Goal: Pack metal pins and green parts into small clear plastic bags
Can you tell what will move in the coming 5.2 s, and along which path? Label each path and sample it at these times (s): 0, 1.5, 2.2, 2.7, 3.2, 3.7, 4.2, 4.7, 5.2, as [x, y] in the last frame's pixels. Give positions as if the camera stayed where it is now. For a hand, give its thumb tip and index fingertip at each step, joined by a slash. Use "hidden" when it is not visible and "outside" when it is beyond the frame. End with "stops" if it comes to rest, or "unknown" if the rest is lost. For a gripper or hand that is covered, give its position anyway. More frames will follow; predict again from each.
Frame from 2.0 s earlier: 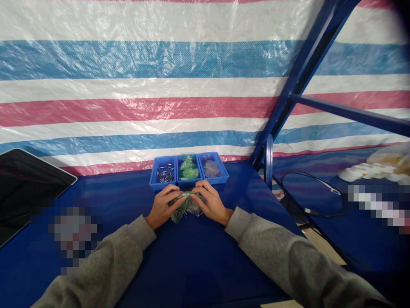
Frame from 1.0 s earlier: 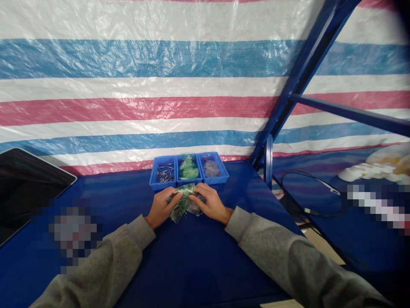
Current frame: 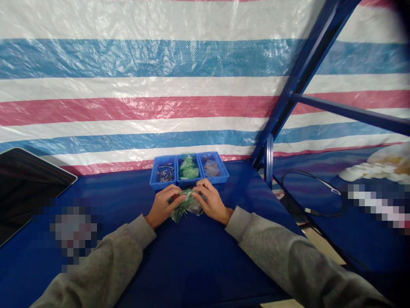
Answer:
small clear bag with green parts: [187, 195] [185, 195] [186, 194] [186, 187] [188, 164] [188, 164] [188, 164] hidden hidden
left hand: [184, 198]/[183, 199] [181, 197]/[181, 190] [181, 197]/[180, 191] [177, 193]/[177, 190] [174, 191]/[175, 187] [174, 189]/[175, 186] [179, 192]/[180, 192] [179, 191]/[181, 188] [183, 196]/[185, 194]
right hand: [195, 195]/[191, 193] [191, 198]/[189, 195] [195, 193]/[192, 193] [196, 186]/[196, 189] [201, 175]/[199, 169] [197, 186]/[195, 184] [196, 191]/[193, 191] stops

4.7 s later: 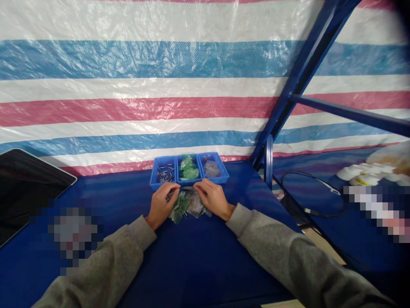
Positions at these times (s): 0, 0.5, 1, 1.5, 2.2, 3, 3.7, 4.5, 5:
left hand: [179, 192]/[182, 189] [183, 196]/[185, 194] [185, 207]/[188, 205] [183, 198]/[184, 197] [184, 200]/[185, 198] [184, 199]/[186, 196] [182, 197]/[183, 195] [186, 202]/[188, 198] [185, 201]/[185, 206]
right hand: [197, 189]/[193, 189] [197, 190]/[194, 192] [193, 206]/[192, 206] [193, 196]/[192, 199] [191, 199]/[190, 200] [192, 199]/[193, 203] [195, 196]/[187, 191] [193, 199]/[190, 198] [195, 195]/[192, 191]

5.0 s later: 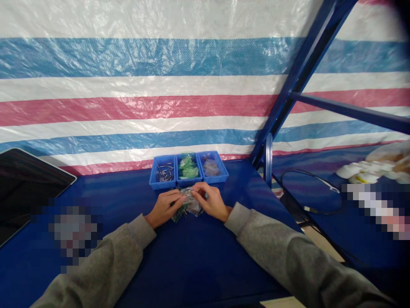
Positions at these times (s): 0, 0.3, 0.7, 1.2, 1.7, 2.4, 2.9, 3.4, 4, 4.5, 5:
left hand: [184, 200]/[185, 205] [179, 193]/[181, 188] [181, 195]/[179, 184] [182, 199]/[185, 194] [182, 197]/[183, 195] [179, 194]/[179, 187] [179, 195]/[182, 190] [184, 198]/[185, 195] [181, 196]/[183, 196] [181, 196]/[178, 183] [183, 197]/[185, 193]
right hand: [194, 194]/[192, 190] [197, 194]/[187, 190] [194, 195]/[187, 191] [194, 195]/[190, 195] [193, 196]/[192, 199] [195, 195]/[186, 189] [193, 195]/[188, 192] [193, 195]/[190, 196] [196, 193]/[190, 189] [195, 194]/[189, 189] [193, 195]/[190, 195]

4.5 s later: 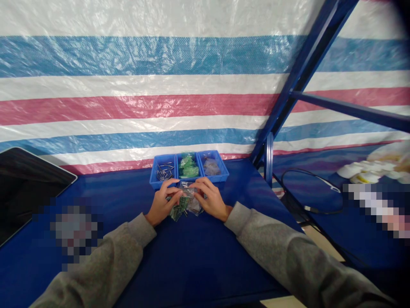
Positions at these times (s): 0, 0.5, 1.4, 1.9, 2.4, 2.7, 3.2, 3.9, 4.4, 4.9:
small clear plastic bag: [186, 190] [188, 194] [185, 191] [186, 192] [196, 174] [210, 165] [210, 165] [210, 165] hidden hidden
left hand: [182, 195]/[179, 182] [184, 196]/[185, 192] [181, 193]/[180, 191] [176, 192]/[182, 188] [179, 192]/[181, 185] [178, 192]/[181, 184] [179, 191]/[181, 186] [180, 191]/[182, 191] [183, 194]/[185, 186] [185, 198]/[186, 196]
right hand: [195, 193]/[190, 189] [193, 194]/[191, 194] [195, 193]/[188, 185] [194, 193]/[189, 192] [203, 177]/[200, 181] [210, 168]/[208, 166] [194, 190]/[191, 190] [189, 204]/[189, 201] [194, 188]/[195, 192] [193, 191]/[195, 195]

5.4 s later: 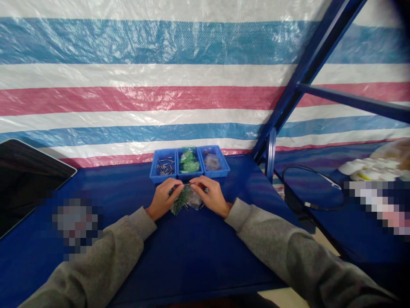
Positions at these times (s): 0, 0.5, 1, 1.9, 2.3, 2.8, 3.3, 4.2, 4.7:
right hand: [193, 187]/[190, 184] [193, 186]/[191, 189] [193, 188]/[189, 186] [192, 187]/[192, 193] [192, 188]/[192, 190] stops

